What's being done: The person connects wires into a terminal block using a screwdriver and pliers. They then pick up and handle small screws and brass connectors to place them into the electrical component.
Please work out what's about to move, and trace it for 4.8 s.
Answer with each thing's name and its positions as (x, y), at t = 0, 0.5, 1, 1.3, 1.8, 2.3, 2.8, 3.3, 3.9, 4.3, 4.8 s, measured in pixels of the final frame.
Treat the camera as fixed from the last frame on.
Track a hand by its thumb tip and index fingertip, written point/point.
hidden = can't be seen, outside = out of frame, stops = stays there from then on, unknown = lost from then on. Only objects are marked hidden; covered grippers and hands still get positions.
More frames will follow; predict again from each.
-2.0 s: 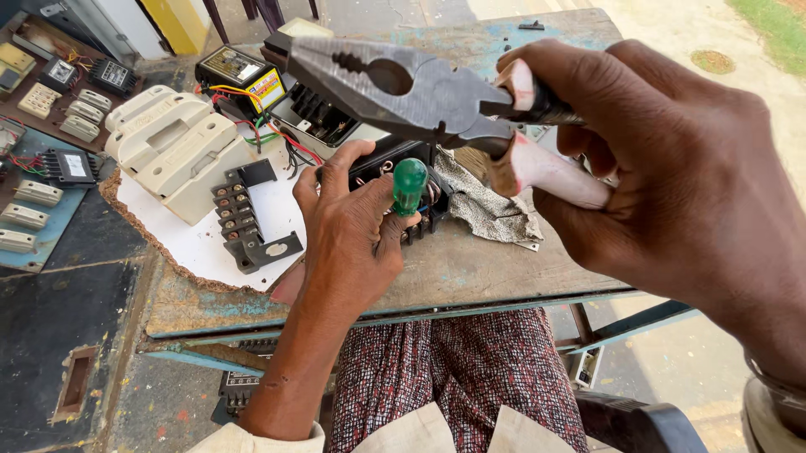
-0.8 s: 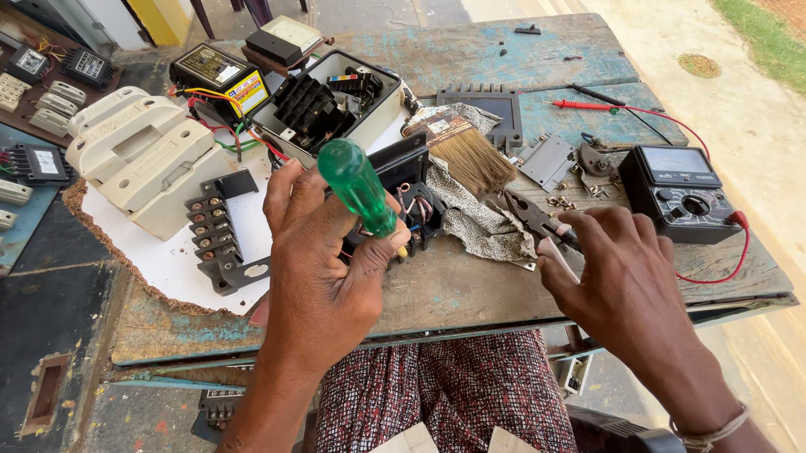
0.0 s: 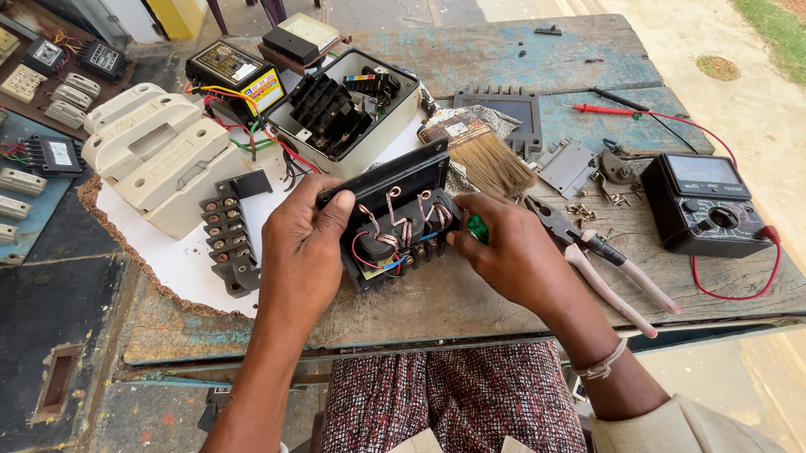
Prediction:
green-handled screwdriver: (477, 228) (482, 218) (475, 210) (530, 188) (499, 204) (498, 213) hidden hidden (499, 199) stops
black wired component with terminal block: (397, 220) (418, 272) (432, 281) (451, 282) (429, 281) (428, 281) (418, 278) (418, 277) (430, 279) stops
left hand: (351, 194)/(350, 190) (354, 260)/(368, 260) (359, 291)/(352, 285) (464, 270)/(466, 243) (493, 258)/(492, 248) (486, 258)/(499, 244) (482, 266)/(494, 252) (488, 264)/(496, 250) (485, 267)/(483, 265) (492, 265)/(491, 262) (490, 271)/(485, 265)
right hand: (452, 237)/(455, 201) (474, 236)/(470, 225) (457, 221)/(461, 205) (576, 44)/(547, 121) (515, 74)/(508, 146) (525, 113)/(498, 175) (514, 87)/(503, 170) (503, 63)/(489, 126) (497, 174)/(496, 128) (456, 189)/(439, 121) (489, 205)/(500, 141)

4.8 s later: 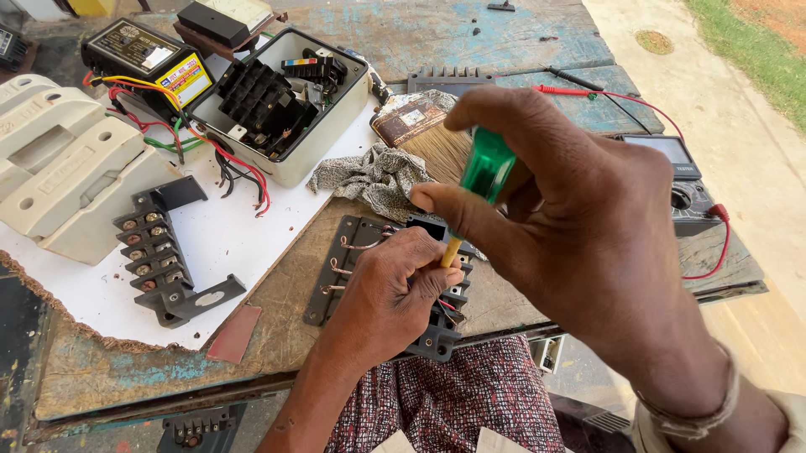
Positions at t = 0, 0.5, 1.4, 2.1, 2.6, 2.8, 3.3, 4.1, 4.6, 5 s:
green-handled screwdriver: (472, 201) (470, 209) (489, 210) (467, 211) (479, 217) (466, 228) (448, 214) (444, 245) (441, 262) (439, 245)
black wired component with terminal block: (393, 284) (404, 281) (395, 282) (395, 284) (392, 283) (394, 279) (394, 282) (413, 298) (415, 295) (419, 292)
left hand: (457, 271)/(452, 264) (416, 276)/(427, 265) (463, 373)/(424, 296) (455, 373)/(424, 277) (466, 381)/(423, 283) (464, 380)/(424, 283) (462, 377)/(424, 278) (428, 378)/(427, 241) (426, 386)/(430, 236) (425, 377)/(420, 233)
right hand: (454, 207)/(465, 129) (470, 209)/(484, 140) (451, 189)/(474, 108) (442, 198)/(447, 109) (441, 187)/(462, 113) (458, 221)/(436, 139) (430, 194)/(438, 126) (443, 100)/(429, 196) (518, 148)/(500, 218) (427, 149)/(494, 212)

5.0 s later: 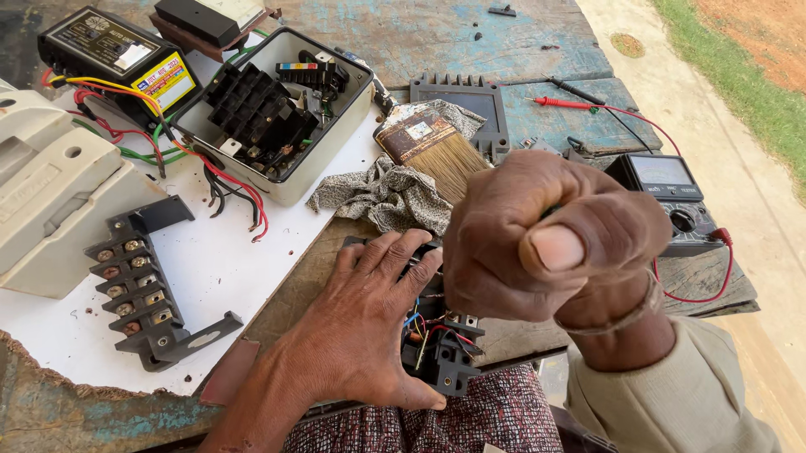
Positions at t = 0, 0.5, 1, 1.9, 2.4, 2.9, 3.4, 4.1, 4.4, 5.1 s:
green-handled screwdriver: (482, 291) (489, 271) (454, 296) (549, 279) (561, 267) (462, 301) (481, 273) (483, 185) (514, 221) (514, 221)
black wired component with terminal block: (426, 317) (424, 318) (420, 316) (367, 305) (393, 307) (403, 313) (403, 319) (406, 286) (373, 314) (372, 316)
left hand: (434, 409)/(425, 253) (428, 409)/(430, 261) (434, 408)/(422, 258) (507, 354)/(471, 249) (442, 354)/(436, 312) (459, 407)/(456, 264) (461, 406)/(449, 264) (477, 328)/(384, 219) (371, 275)/(321, 229) (350, 243)/(352, 244)
right hand: (529, 226)/(572, 278) (504, 148)/(512, 233) (511, 159)/(535, 252) (585, 313)/(597, 355) (521, 235)/(553, 303) (524, 184)/(517, 276) (499, 115)/(508, 194) (471, 191)/(484, 162) (445, 325)/(460, 283) (432, 350)/(447, 318)

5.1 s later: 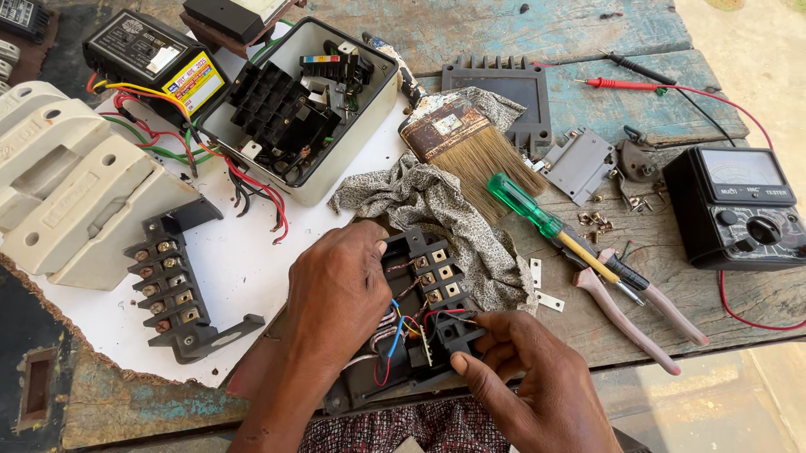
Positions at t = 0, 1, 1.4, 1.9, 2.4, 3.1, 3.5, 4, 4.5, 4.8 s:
black wired component with terminal block: (397, 321) (429, 325) (417, 321) (409, 318) stops
small metal connector plate: (549, 302) (562, 304) (513, 352) (503, 353) (488, 349) (490, 350) (486, 346) (478, 346) stops
left hand: (377, 247)/(379, 248) (421, 262)/(440, 243) (450, 364)/(451, 329) (444, 371)/(449, 349) (446, 375)/(445, 356) (444, 374)/(443, 355) (442, 374)/(443, 355) (444, 376)/(443, 355) (442, 376)/(443, 354) (444, 339)/(452, 323)
right hand: (457, 361)/(478, 327) (572, 321)/(579, 312) (542, 361)/(531, 348) (530, 354)/(528, 320) (504, 343)/(506, 308) (524, 349)/(514, 319) (512, 353)/(513, 317) (505, 354)/(507, 318) (501, 350)/(501, 320) (495, 347)/(495, 319)

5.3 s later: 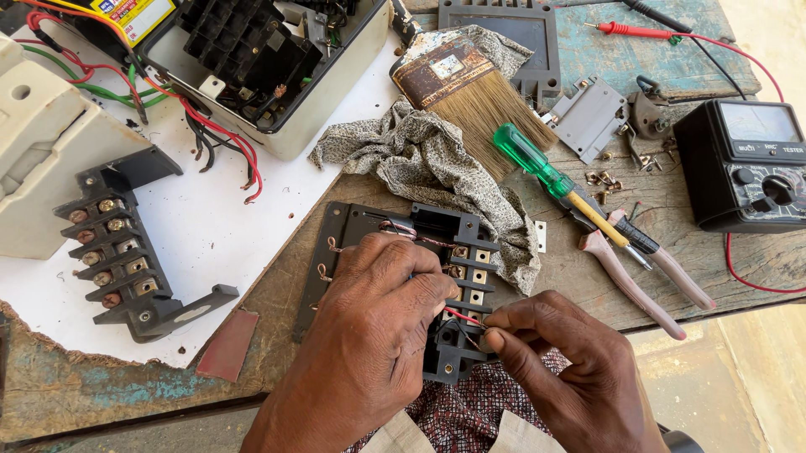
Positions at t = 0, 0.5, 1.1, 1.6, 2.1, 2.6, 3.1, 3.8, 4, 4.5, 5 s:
pink-handled pliers: (608, 234) (608, 234) (608, 234) (608, 234) (608, 234) (610, 252) (617, 249) (670, 243) (704, 240) stops
green-handled screwdriver: (563, 187) (563, 187) (563, 187) (563, 187) (563, 187) (563, 187) (548, 193) (498, 184) stops
black wired component with terminal block: (397, 284) (392, 286) (385, 288) (382, 283) (385, 289) (390, 292) (371, 289) stops
left hand: (420, 315)/(450, 287) (436, 321)/(443, 311) (435, 311)/(441, 307) (431, 313)/(440, 309) (435, 302)/(441, 302) (439, 299)/(444, 293) (568, 325)/(593, 242) (505, 275)/(518, 196) (506, 284)/(519, 200) (508, 288)/(528, 215) (513, 286)/(531, 217)
right hand: (495, 349)/(493, 331) (467, 321)/(469, 307) (453, 330)/(457, 291) (481, 298)/(482, 311) (451, 315)/(460, 293) (589, 258)/(606, 243) (578, 267)/(614, 214) (520, 262)/(534, 209) (560, 242)/(575, 207) (595, 193)/(591, 175) (601, 219)/(598, 199)

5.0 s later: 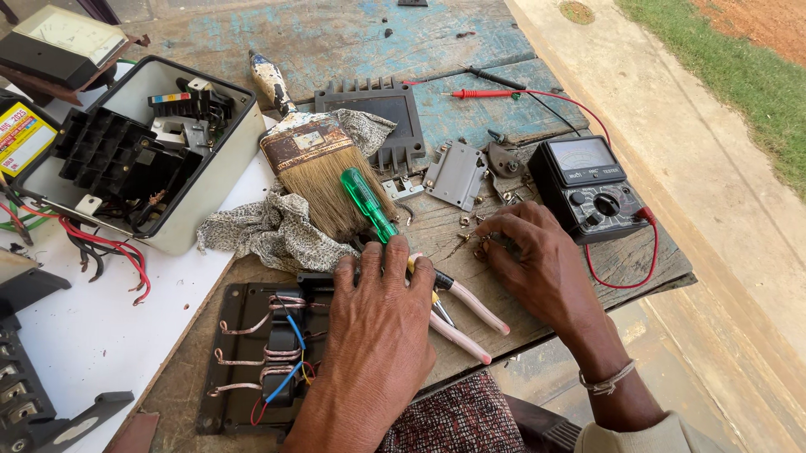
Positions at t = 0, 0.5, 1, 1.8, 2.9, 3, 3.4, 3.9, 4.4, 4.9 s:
small brass washer connector: (485, 239) (484, 255) (468, 284) (483, 296) hidden hidden hidden hidden hidden (471, 302)
small screw: hidden hidden hidden hidden hidden hidden hidden (496, 226) (467, 295) (474, 297)
left hand: (418, 324)/(422, 259) (447, 295)/(438, 267) (463, 294)/(459, 283) (467, 314)/(461, 309) (468, 324)/(465, 300) (468, 320)/(465, 298) (466, 322)/(463, 298) (462, 331)/(463, 301) (465, 310)/(455, 294) (464, 306)/(463, 296)
right hand: (487, 248)/(482, 231) (489, 262)/(488, 249) (467, 302)/(487, 250) (482, 310)/(488, 289) (492, 231)/(492, 221) (496, 236)/(497, 229) (499, 240)/(503, 234) (496, 234)/(499, 209) (480, 303)/(464, 291) (487, 301)/(484, 259)

